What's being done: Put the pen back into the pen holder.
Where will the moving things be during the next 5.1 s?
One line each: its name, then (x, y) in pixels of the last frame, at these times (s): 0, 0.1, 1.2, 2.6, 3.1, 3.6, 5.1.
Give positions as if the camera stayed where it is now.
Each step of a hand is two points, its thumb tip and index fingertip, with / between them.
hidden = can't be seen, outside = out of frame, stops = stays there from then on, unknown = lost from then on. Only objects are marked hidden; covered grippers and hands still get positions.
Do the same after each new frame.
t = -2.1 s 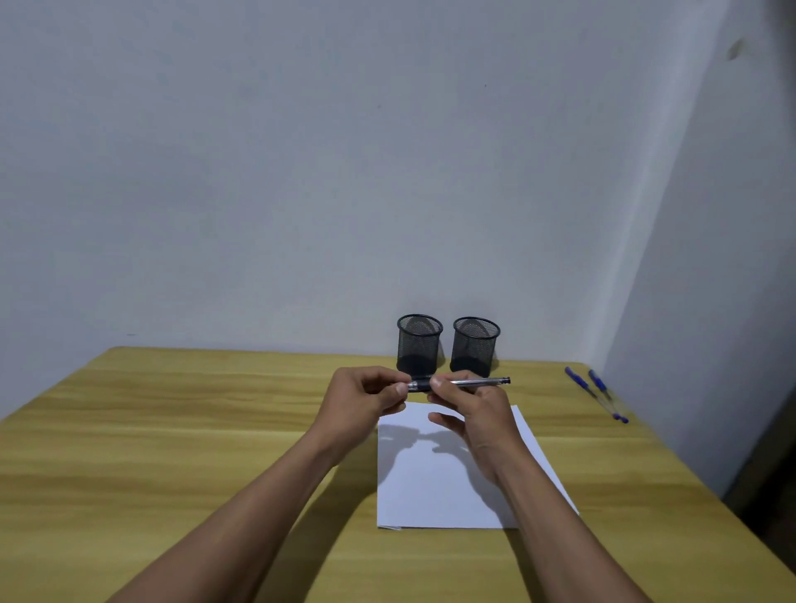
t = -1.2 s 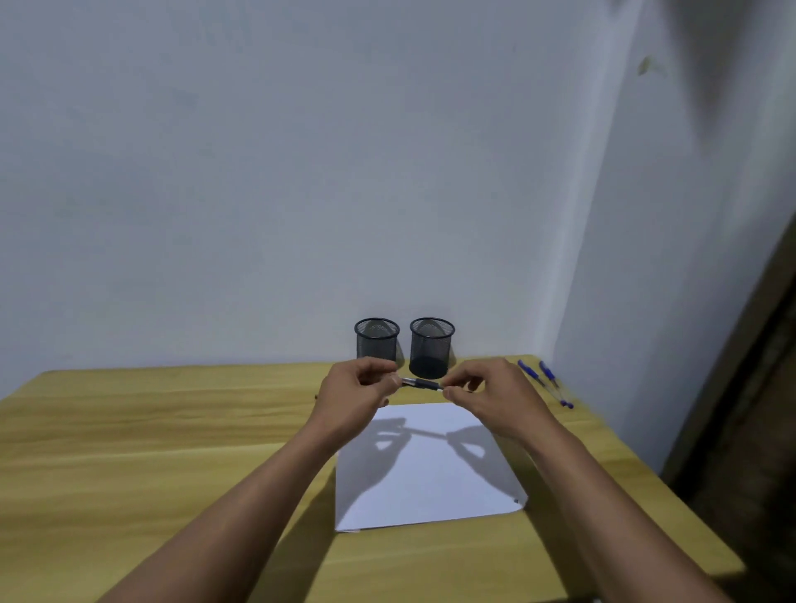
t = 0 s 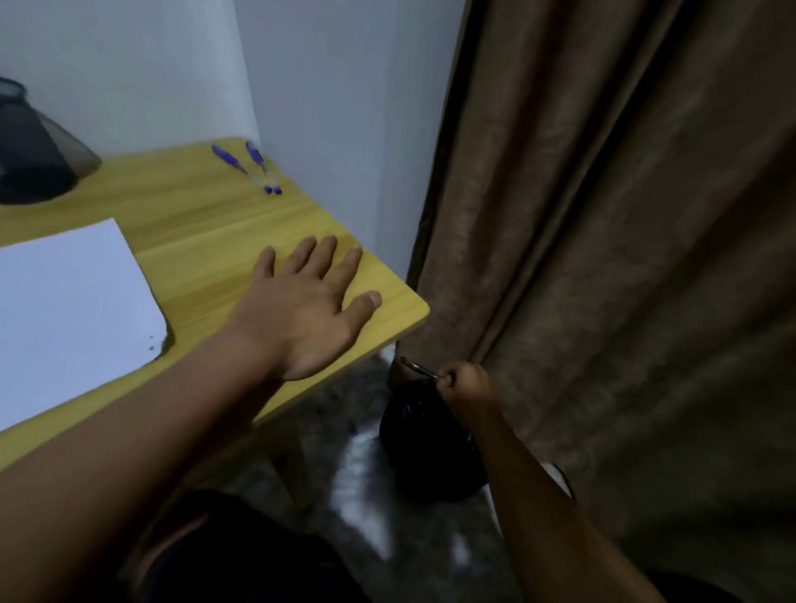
left hand: (375, 289)/(358, 239) (377, 288)/(359, 238) (366, 277)/(338, 226) outside outside outside outside
right hand: (440, 382)/(439, 386) (440, 389)/(437, 392) (457, 279)/(456, 266) outside outside outside outside

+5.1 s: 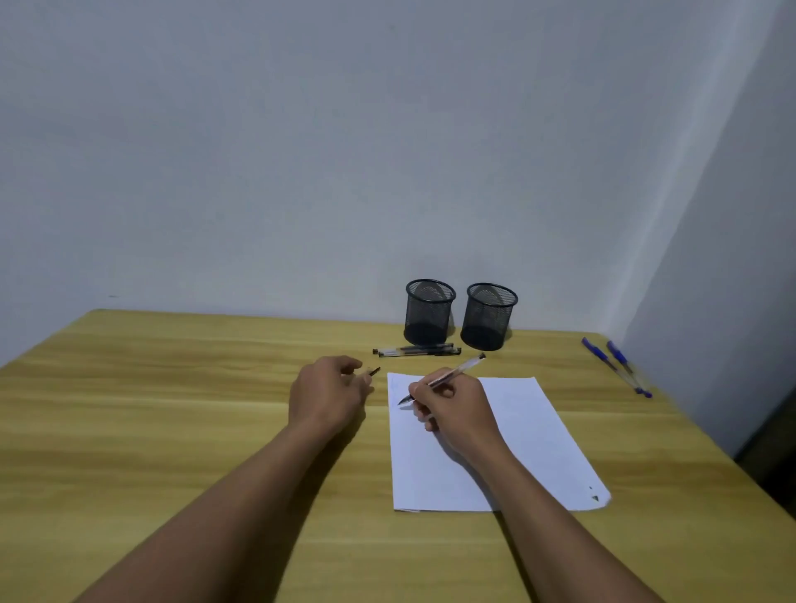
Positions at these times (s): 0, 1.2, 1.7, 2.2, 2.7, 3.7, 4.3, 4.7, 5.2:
black pen with clear barrel: (443, 378) (440, 389) (447, 384) (455, 365) (478, 357) (476, 357) (562, 355) (624, 379) (610, 366)
clear pen cap with black clip: (371, 374) (367, 378) (367, 378) (370, 375) (400, 371) (432, 352) (524, 334) (600, 362) (595, 355)
left hand: (369, 376)/(360, 364) (396, 435)/(376, 402) (396, 434)/(376, 400) (365, 369)/(358, 369) (391, 369)/(393, 364) (420, 353)/(427, 349) (511, 344)/(501, 331) (594, 381)/(571, 354) (593, 385)/(565, 367)
right hand: (415, 386)/(415, 395) (413, 396)/(416, 401) (419, 391)/(420, 398) (432, 366)/(426, 379) (449, 355)/(447, 356) (483, 357)/(484, 354) (564, 357)/(561, 360) (637, 384)/(625, 390) (615, 366)/(617, 372)

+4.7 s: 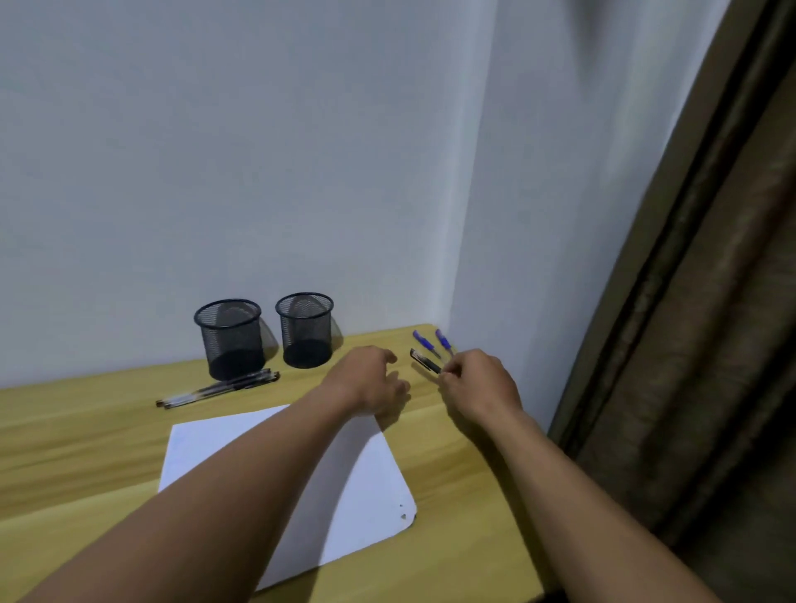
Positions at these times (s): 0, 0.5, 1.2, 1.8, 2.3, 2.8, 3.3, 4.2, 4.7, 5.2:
black pen with clear barrel: (221, 392) (221, 392) (221, 392) (215, 400) (193, 367) (223, 355) (204, 372) (224, 454) (213, 462) (228, 466)
clear pen cap with black clip: hidden hidden hidden hidden hidden (156, 397) (121, 404) (110, 474) (98, 484) (98, 484)
left hand: (410, 380)/(392, 355) (414, 382)/(392, 367) (203, 379)/(209, 371) (173, 404)/(182, 392) (141, 361)/(154, 340) (146, 396)/(160, 389) (109, 400)/(115, 400) (111, 480)/(111, 463) (133, 555)/(129, 513) (139, 555)/(134, 511)
right hand: (449, 372)/(442, 380) (434, 357)/(439, 362) (272, 373)/(268, 365) (254, 388)/(243, 392) (239, 370)/(220, 370) (189, 383)/(185, 367) (172, 379)/(166, 381) (183, 471)/(184, 485) (166, 485)/(175, 500) (185, 488)/(190, 499)

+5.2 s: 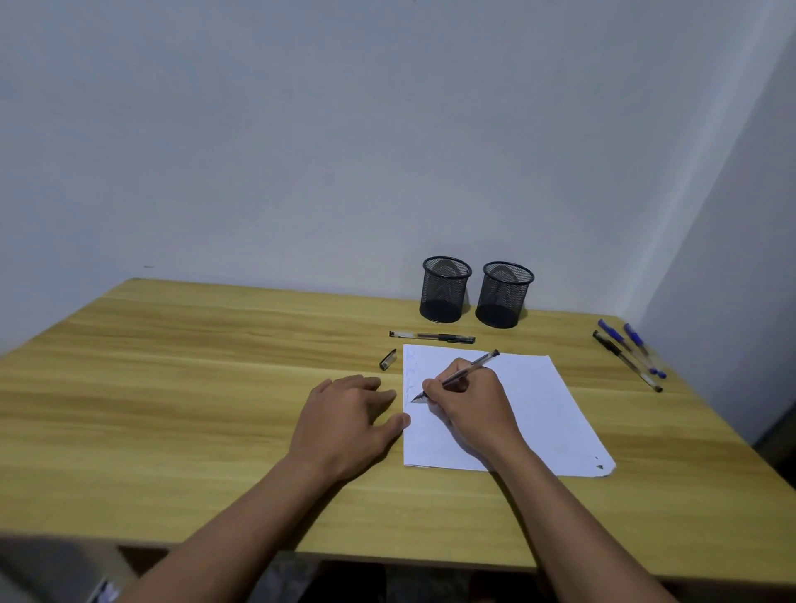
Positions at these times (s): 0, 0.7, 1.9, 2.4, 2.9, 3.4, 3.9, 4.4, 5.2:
black pen with clear barrel: (455, 377) (465, 370) (502, 327) (532, 314) (530, 323) (596, 323) (639, 360) (635, 369) (636, 376)
clear pen cap with black clip: (388, 359) (388, 359) (447, 330) (457, 314) (478, 325) (556, 314) (614, 333) (617, 345) hidden
left hand: (408, 410)/(395, 385) (408, 411)/(396, 389) (438, 329)/(443, 324) (452, 317)/(456, 309) (469, 326)/(474, 323) (541, 314)/(545, 314) (596, 348)/(579, 329) (603, 362)/(583, 340) (408, 323)/(408, 318)
right hand: (425, 381)/(427, 391) (434, 374)/(435, 385) (473, 321)/(470, 323) (502, 310)/(503, 311) (497, 322)/(495, 323) (600, 324)/(600, 322) (652, 367)/(637, 369) (638, 362)/(639, 358) (471, 333)/(464, 324)

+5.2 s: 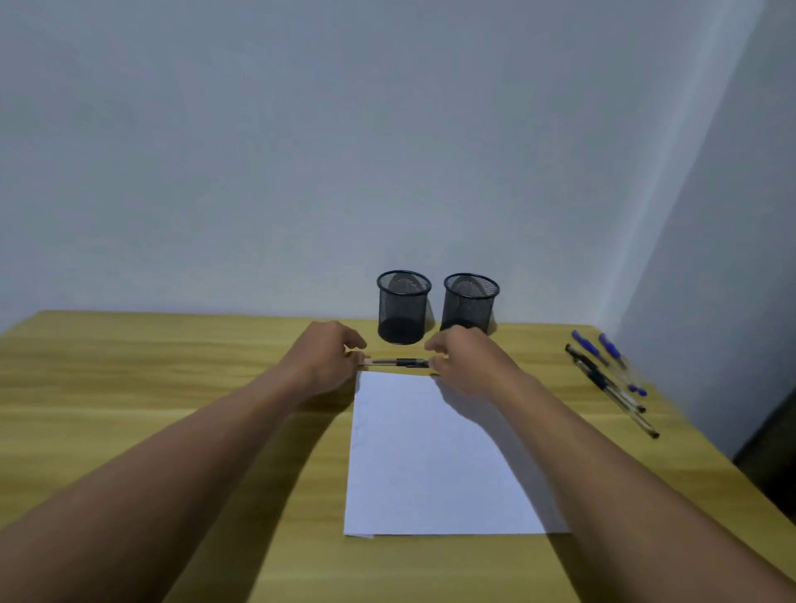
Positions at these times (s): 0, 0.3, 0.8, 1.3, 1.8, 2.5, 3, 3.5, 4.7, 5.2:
black pen with white label: (392, 362) (384, 361) (384, 324) (449, 345) (432, 349) (415, 353) (426, 362) (417, 413) (408, 436) (412, 432)
clear pen cap with black clip: hidden hidden hidden (386, 355) (370, 357) (358, 359) (335, 370) (315, 390) stops
left hand: (362, 350)/(363, 344) (334, 356)/(355, 352) (346, 309)/(354, 278) (378, 360)/(385, 351) (358, 352)/(365, 352) (343, 353)/(353, 354) (333, 368)/(334, 362) (331, 387)/(314, 375) (350, 485)/(333, 431) (351, 484)/(333, 430)
right hand: (433, 358)/(426, 347) (424, 357)/(410, 354) (412, 342)/(413, 342) (407, 351)/(404, 347) (393, 347)/(389, 350) (383, 348)/(381, 350) (392, 362)/(389, 369) (384, 414)/(380, 427) (370, 446)/(382, 462) (379, 447)/(388, 464)

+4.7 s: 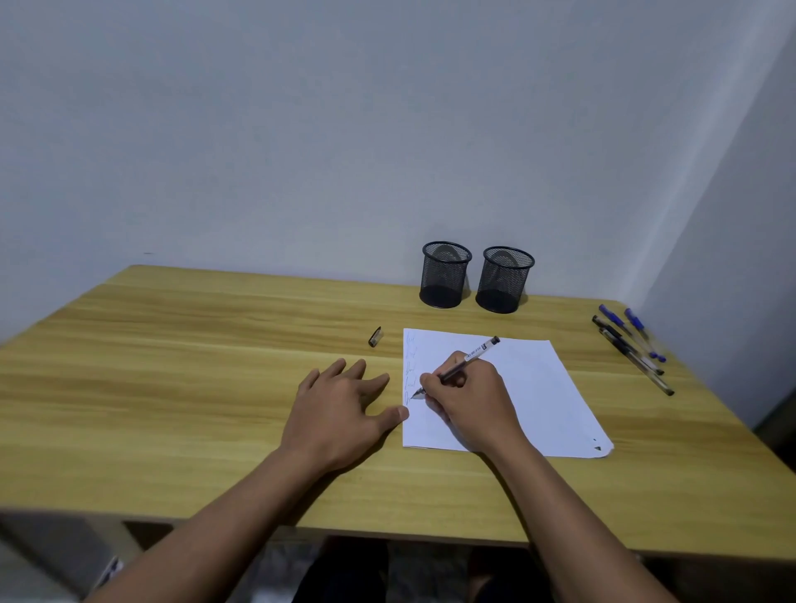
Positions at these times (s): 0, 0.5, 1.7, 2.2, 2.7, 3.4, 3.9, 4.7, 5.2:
black pen with white label: (456, 368) (459, 366) (498, 316) (509, 316) (505, 323) (573, 325) (627, 360) (625, 374) (607, 378)
clear pen cap with black clip: (374, 336) (374, 336) (430, 320) (454, 320) (452, 328) (541, 303) (613, 335) hidden hidden
left hand: (407, 405)/(388, 368) (407, 405)/(388, 367) (421, 330)/(423, 320) (444, 324)/(449, 314) (443, 331)/(450, 322) (524, 302)/(532, 293) (591, 341)/(582, 315) (624, 330)/(604, 337) (637, 341)/(596, 308)
right hand: (423, 378)/(431, 393) (428, 381)/(436, 393) (468, 315)/(466, 317) (472, 316)/(470, 315) (469, 324)/(465, 325) (583, 327)/(578, 331) (648, 367)/(637, 377) (655, 328)/(658, 320) (639, 333)/(636, 325)

